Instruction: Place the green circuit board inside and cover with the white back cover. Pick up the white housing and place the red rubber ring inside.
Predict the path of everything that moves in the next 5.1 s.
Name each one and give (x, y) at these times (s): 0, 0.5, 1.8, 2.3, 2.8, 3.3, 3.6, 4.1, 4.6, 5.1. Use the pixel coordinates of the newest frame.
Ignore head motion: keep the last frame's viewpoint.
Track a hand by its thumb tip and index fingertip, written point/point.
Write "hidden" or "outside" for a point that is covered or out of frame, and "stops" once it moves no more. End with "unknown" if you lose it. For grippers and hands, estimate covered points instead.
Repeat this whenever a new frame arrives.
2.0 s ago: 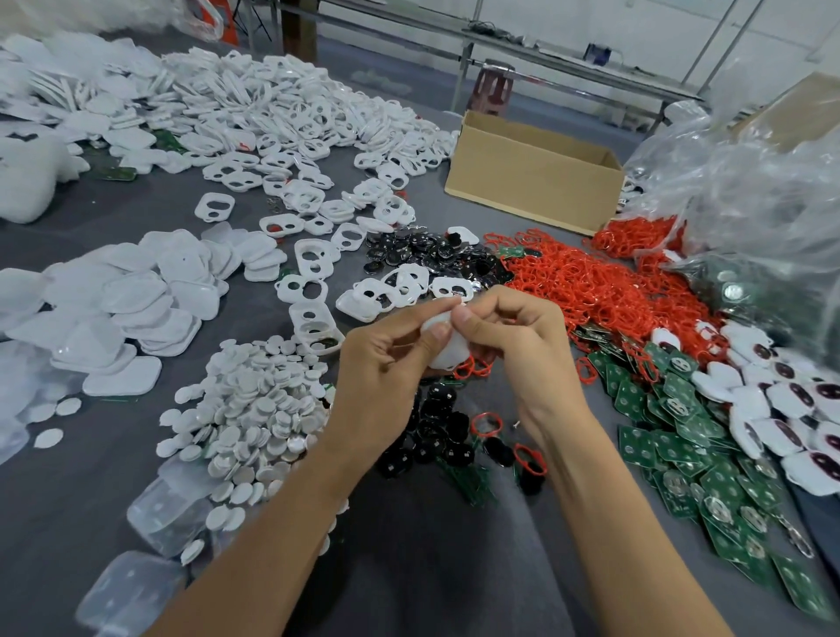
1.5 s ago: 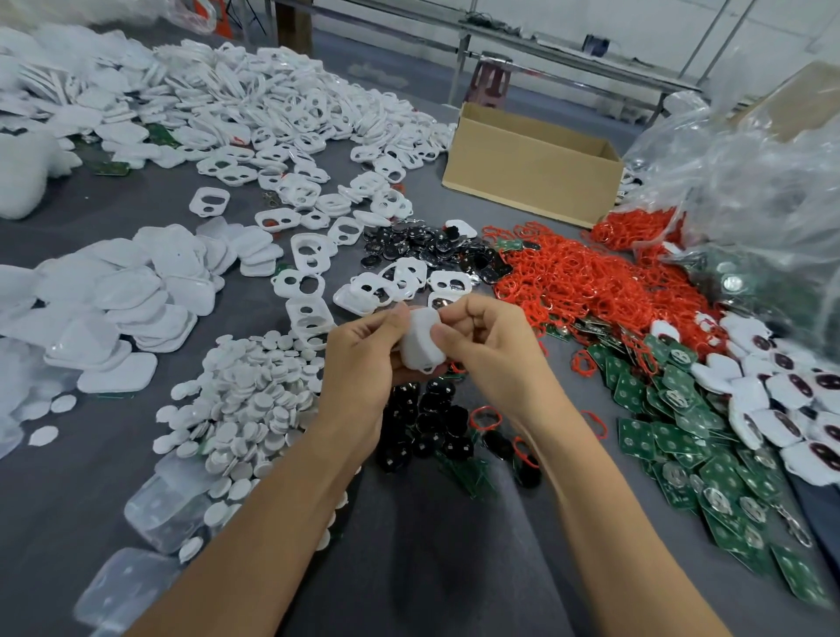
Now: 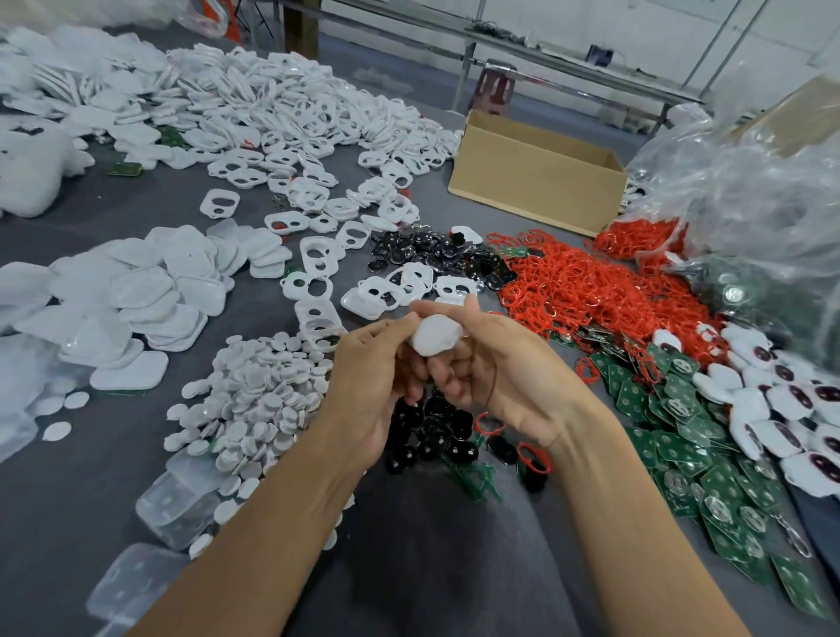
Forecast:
assembled white key fob: (436, 335) (434, 337) outside outside hidden hidden hidden hidden hidden hidden
white housing with cutouts: (378, 293) (378, 293) (378, 293) (378, 293) (378, 293) (387, 281) (392, 274) (400, 262) (444, 362) (471, 312)
left hand: (418, 316)/(436, 346) (417, 302)/(440, 326) (377, 274)/(421, 291) (379, 276)/(418, 295) (392, 314)/(412, 303) (371, 297)/(400, 282) (391, 298)/(376, 282) (399, 261)/(401, 268) (437, 339)/(460, 351) (463, 329)/(462, 309)
right hand: (449, 298)/(404, 313) (437, 326)/(401, 317) outside outside (510, 376)/(502, 372) (520, 367)/(510, 365) (518, 368)/(507, 367) (517, 368)/(506, 369) (539, 335)/(514, 345) (483, 321)/(490, 308)

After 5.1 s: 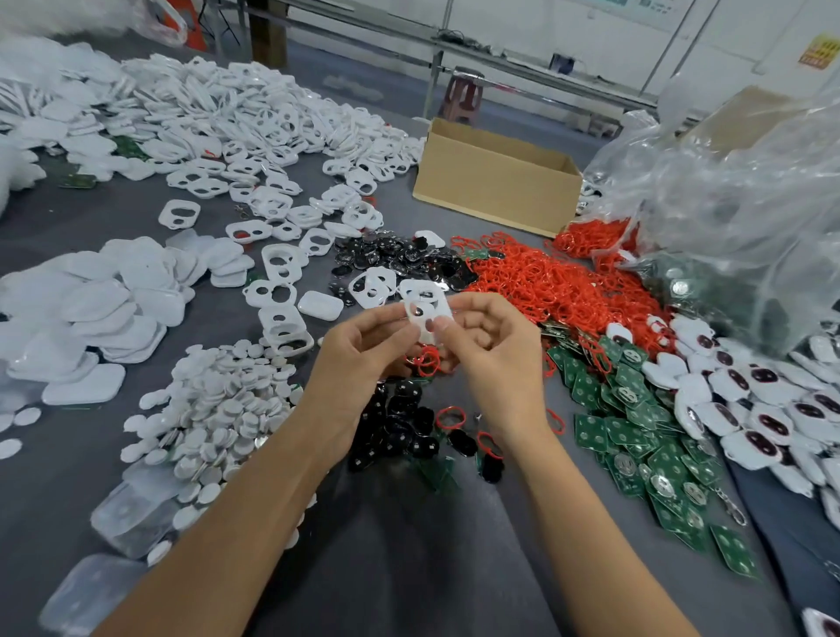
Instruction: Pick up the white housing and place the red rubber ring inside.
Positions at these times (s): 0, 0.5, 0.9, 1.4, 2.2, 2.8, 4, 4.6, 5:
white housing with cutouts: (427, 313) (413, 333) (417, 362) (426, 349) (432, 351) (430, 350) (434, 352) (426, 350) (410, 314)
red rubber ring: (450, 419) (454, 415) (427, 345) (436, 345) (431, 338) (430, 337) (434, 340) (426, 336) hidden
left hand: (418, 329)/(419, 310) (409, 332)/(420, 318) (421, 352)/(436, 340) (436, 341)/(438, 338) (437, 357)/(439, 324) (442, 349)/(441, 321) (436, 351)/(446, 326) (429, 343)/(436, 325) (420, 324)/(427, 309)
right hand: (438, 321)/(444, 308) (466, 408)/(448, 410) (440, 351)/(443, 345) (438, 348)/(446, 344) (443, 327)/(439, 328) (440, 324)/(441, 322) (438, 332)/(431, 310) (430, 346)/(426, 317) (431, 334)/(408, 315)

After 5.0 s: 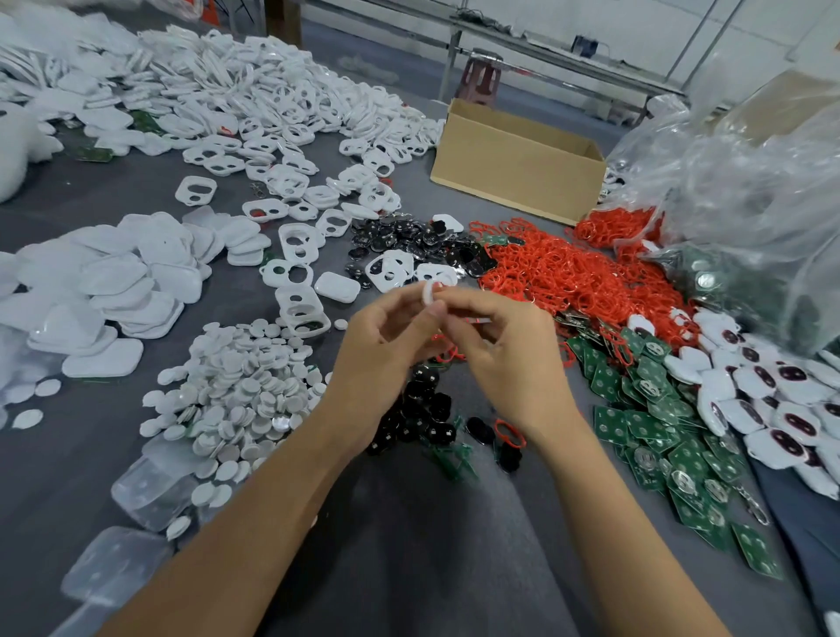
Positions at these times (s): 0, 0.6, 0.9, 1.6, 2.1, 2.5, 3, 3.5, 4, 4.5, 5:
white housing with cutouts: (430, 297) (400, 317) (435, 343) (442, 341) (429, 330) (441, 341) (465, 345) (435, 317) (440, 324) (446, 327) (442, 311)
black lens: hidden hidden (440, 331) (442, 327) (428, 315) (436, 328) (436, 319) (435, 310) (443, 310) (448, 311) (443, 303)
left hand: (441, 307)/(448, 293) (398, 308)/(395, 299) (443, 337)/(451, 322) (444, 338)/(454, 321) (425, 322)/(438, 310) (429, 333)/(454, 316) (460, 330)/(486, 341) (431, 315)/(428, 303) (426, 306)/(454, 310) (429, 313)/(451, 308) (449, 335)/(466, 303)
right hand: (452, 318)/(429, 298) (450, 374)/(438, 361) (447, 330)/(443, 316) (450, 342)/(447, 312) (451, 317)/(451, 287) (450, 323)/(449, 326) (458, 332)/(460, 317) (465, 309)/(441, 320) (454, 307)/(445, 326) (464, 303)/(438, 319) (452, 302)/(449, 308)

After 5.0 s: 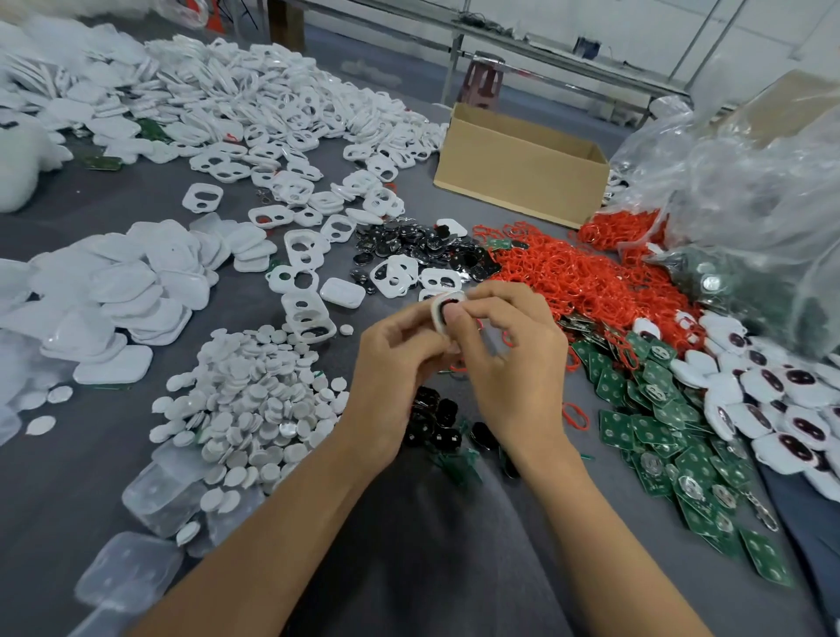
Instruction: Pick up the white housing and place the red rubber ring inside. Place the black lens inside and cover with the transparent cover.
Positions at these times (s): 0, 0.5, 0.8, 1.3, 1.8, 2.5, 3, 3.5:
white housing with cutouts: (446, 317) (432, 344) (423, 367) (413, 334) (416, 333) (422, 334) (427, 339) (438, 339)
black lens: (448, 309) (426, 334) (418, 331) (406, 325) (415, 324) (420, 325) (426, 327) (434, 327)
small white round button: (346, 330) (346, 330) (368, 312) (413, 273) (421, 306) (429, 344) (434, 360) hidden
left hand: (453, 340)/(470, 309) (425, 334)/(439, 334) (414, 356)/(412, 367) (400, 323)/(413, 321) (410, 323)/(418, 322) (418, 326)/(425, 318) (419, 328)/(429, 325) (430, 328)/(438, 325)
right hand: (456, 307)/(453, 314) (456, 285)/(434, 278) (360, 317)/(360, 313) (425, 279)/(427, 280) (443, 349)/(424, 342) (444, 348)/(422, 337) (448, 341)/(436, 332) (444, 346)/(450, 320)

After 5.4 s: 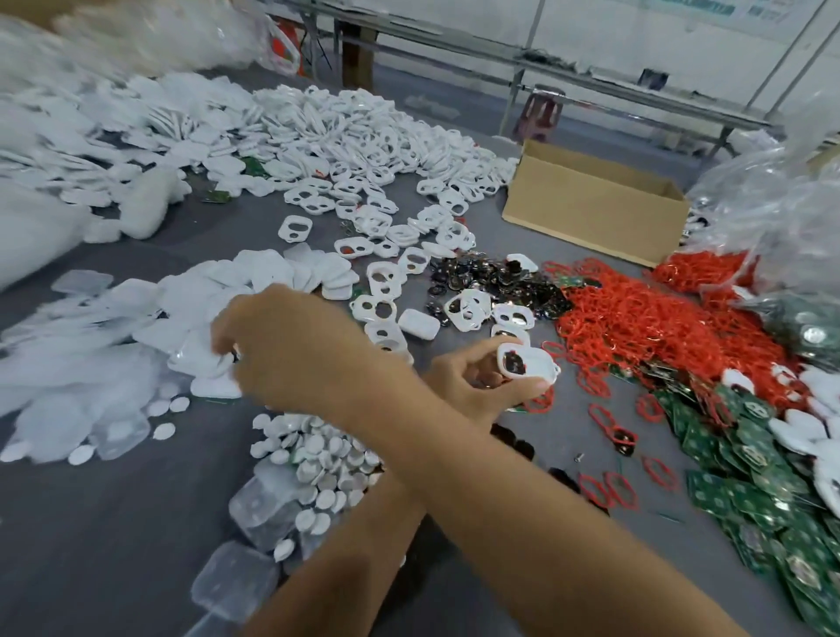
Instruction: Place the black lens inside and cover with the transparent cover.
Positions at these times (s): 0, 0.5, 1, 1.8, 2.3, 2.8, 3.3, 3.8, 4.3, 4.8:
white housing with cutouts: (528, 364) (534, 368) (530, 365) (523, 359) (512, 350) (513, 349) (514, 351) (516, 357) (512, 368) (509, 351)
black lens: (514, 363) (521, 366) (517, 363) (512, 359) (500, 351) (501, 350) (504, 351) (505, 354) (501, 369) (498, 350)
transparent plastic cover: (260, 503) (363, 420) (469, 334) (538, 331) (514, 344) (512, 346) (512, 349) (515, 356) (512, 368) (509, 351)
left hand: (549, 384)/(525, 342) (546, 385)/(524, 348) (556, 382)/(524, 355) (547, 381)/(525, 337) (541, 370)/(513, 333) (540, 369)/(514, 329) (542, 375)/(516, 329) (522, 361)/(520, 339) (499, 356)/(516, 355) (523, 364)/(516, 336)

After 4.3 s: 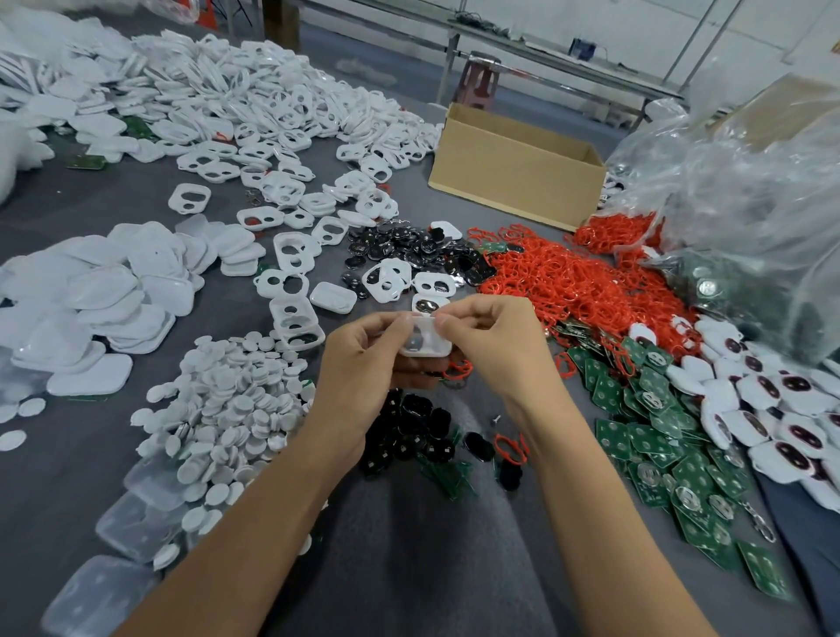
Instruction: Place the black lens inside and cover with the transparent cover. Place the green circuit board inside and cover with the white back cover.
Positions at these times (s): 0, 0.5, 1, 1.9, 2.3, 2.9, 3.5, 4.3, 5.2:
white housing with cutouts: (425, 336) (420, 319) (425, 315) (434, 325) (438, 331) (434, 326) (429, 324) (431, 326) (434, 331)
black lens: (413, 338) (409, 319) hidden hidden hidden hidden hidden hidden hidden
transparent plastic cover: (425, 336) (420, 319) (423, 313) (433, 324) (437, 330) (432, 326) (427, 324) hidden hidden
green circuit board: hidden hidden hidden (545, 318) (468, 300) (441, 289) (444, 300) (431, 323) (432, 330)
left hand: (410, 324)/(428, 323) (433, 331)/(427, 303) (435, 337)/(425, 295) (445, 347)/(436, 304) (447, 353)/(441, 313) (445, 351)/(432, 307) (450, 355)/(441, 310) stops
right hand: (438, 316)/(430, 321) (435, 333)/(428, 321) (592, 348)/(567, 335) (550, 311)/(552, 301) (480, 298)/(473, 275) (454, 294)/(443, 265) (468, 314)/(442, 295) (448, 331)/(442, 310) (447, 336)/(443, 323)

